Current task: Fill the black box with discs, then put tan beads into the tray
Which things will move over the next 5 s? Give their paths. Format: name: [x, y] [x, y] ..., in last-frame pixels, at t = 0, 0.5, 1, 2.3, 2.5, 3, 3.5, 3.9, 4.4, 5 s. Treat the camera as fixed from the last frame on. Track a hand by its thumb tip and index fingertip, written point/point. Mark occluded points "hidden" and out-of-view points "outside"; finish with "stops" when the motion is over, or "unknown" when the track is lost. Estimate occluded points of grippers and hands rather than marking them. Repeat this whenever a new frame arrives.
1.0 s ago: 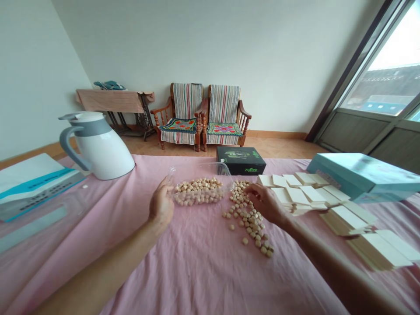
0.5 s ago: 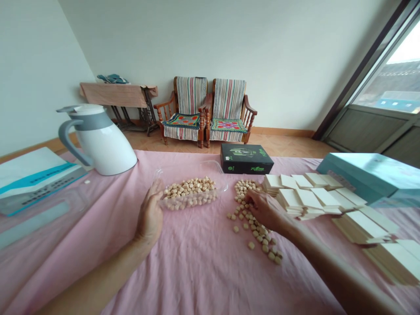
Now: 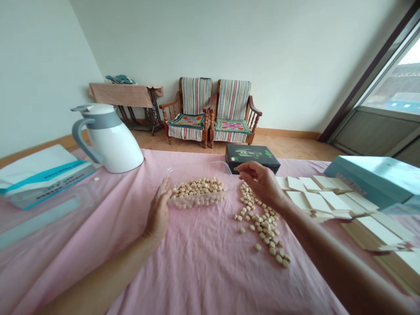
right hand: [240, 175]/[236, 172] [252, 196]/[249, 198] [242, 176]/[238, 175] [244, 199]/[242, 203] [245, 194]/[242, 195] [237, 179]/[231, 174] [243, 209]/[238, 212] [239, 220]/[235, 223] [232, 195]/[229, 199] [235, 207]/[229, 210]

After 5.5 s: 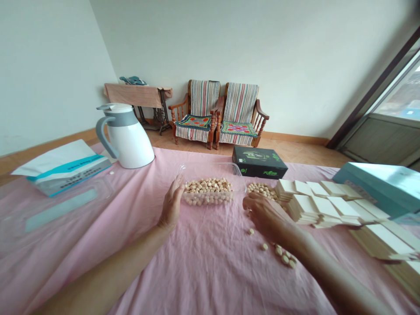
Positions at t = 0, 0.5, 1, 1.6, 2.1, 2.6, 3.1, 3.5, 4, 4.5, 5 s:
left hand: [181, 186]/[182, 175] [181, 186]/[182, 174] [181, 186]/[182, 174] [181, 186]/[183, 174] [177, 186]/[172, 172] [265, 256]/[268, 249] [244, 198]/[247, 197] [260, 221]/[260, 221] [261, 219]/[262, 220] [248, 200]/[248, 202] [252, 217]/[258, 218]
right hand: [253, 210]/[249, 216] [258, 219]/[250, 222] [247, 199]/[240, 200] [251, 214]/[243, 216] [271, 204]/[266, 204] [278, 209]/[272, 204] stops

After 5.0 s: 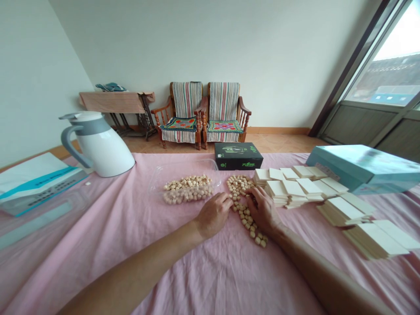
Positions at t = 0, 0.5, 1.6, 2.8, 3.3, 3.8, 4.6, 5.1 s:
left hand: [229, 208]/[234, 209] [223, 190]/[226, 189] [222, 189]/[226, 188] [203, 175]/[208, 173] [241, 212]/[245, 214] [232, 195]/[236, 197] [234, 208]/[237, 211] [219, 179]/[221, 177]

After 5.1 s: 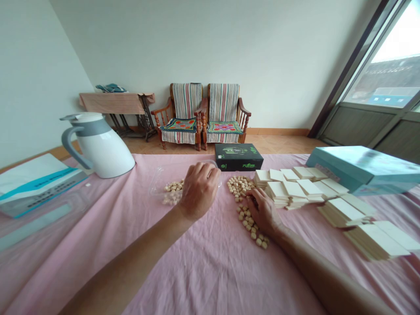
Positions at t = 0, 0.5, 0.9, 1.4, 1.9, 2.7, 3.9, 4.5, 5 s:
pile of tan beads: [243, 207] [243, 207] [243, 207] [243, 207] [243, 207] [243, 207] [251, 207] [236, 209] [236, 212]
left hand: [220, 180]/[222, 178] [240, 212]/[241, 214] [240, 214]/[244, 215] [209, 173]/[214, 167] [241, 222]/[245, 221] [241, 209]/[246, 211] [233, 225]/[236, 220] [228, 235]/[232, 215] [229, 235]/[230, 208]
right hand: [250, 199]/[245, 197] [251, 200]/[245, 196] [249, 199]/[245, 197] [249, 199]/[245, 197] [249, 199]/[245, 197] [251, 197]/[245, 197] [260, 240]/[259, 211] [234, 190]/[230, 182] [227, 191]/[229, 180]

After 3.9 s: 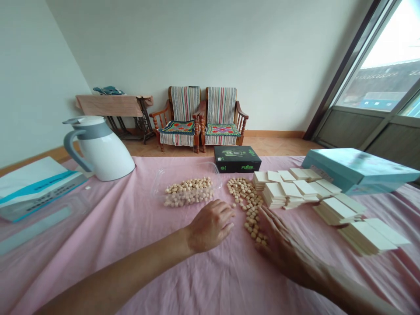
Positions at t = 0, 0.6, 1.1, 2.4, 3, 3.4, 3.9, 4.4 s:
pile of tan beads: [250, 207] [235, 209] [235, 212] [237, 202] stops
left hand: [233, 225]/[236, 220] [229, 235]/[231, 215] [229, 235]/[230, 209] [213, 203]/[217, 203] [211, 201]/[217, 198] [222, 218]/[231, 211] [226, 220]/[227, 220] [196, 184]/[199, 179]
right hand: [259, 239]/[258, 211] [234, 192]/[229, 183] [226, 192]/[228, 181] [255, 206]/[248, 201] stops

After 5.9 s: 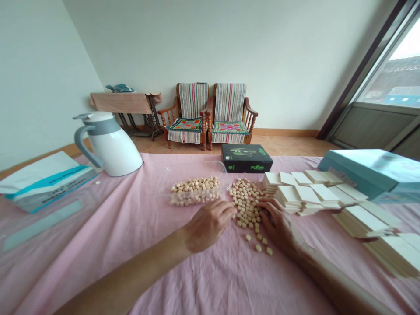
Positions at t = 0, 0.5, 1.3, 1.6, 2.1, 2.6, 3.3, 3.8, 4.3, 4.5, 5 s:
left hand: [228, 218]/[237, 214] [228, 212]/[231, 212] [237, 222]/[242, 219] [239, 226]/[240, 224] [223, 212]/[226, 215] [212, 199]/[216, 198] [232, 210]/[233, 211] [227, 206]/[230, 207] [233, 207]/[238, 210] [233, 209]/[238, 212] [228, 205]/[232, 207]

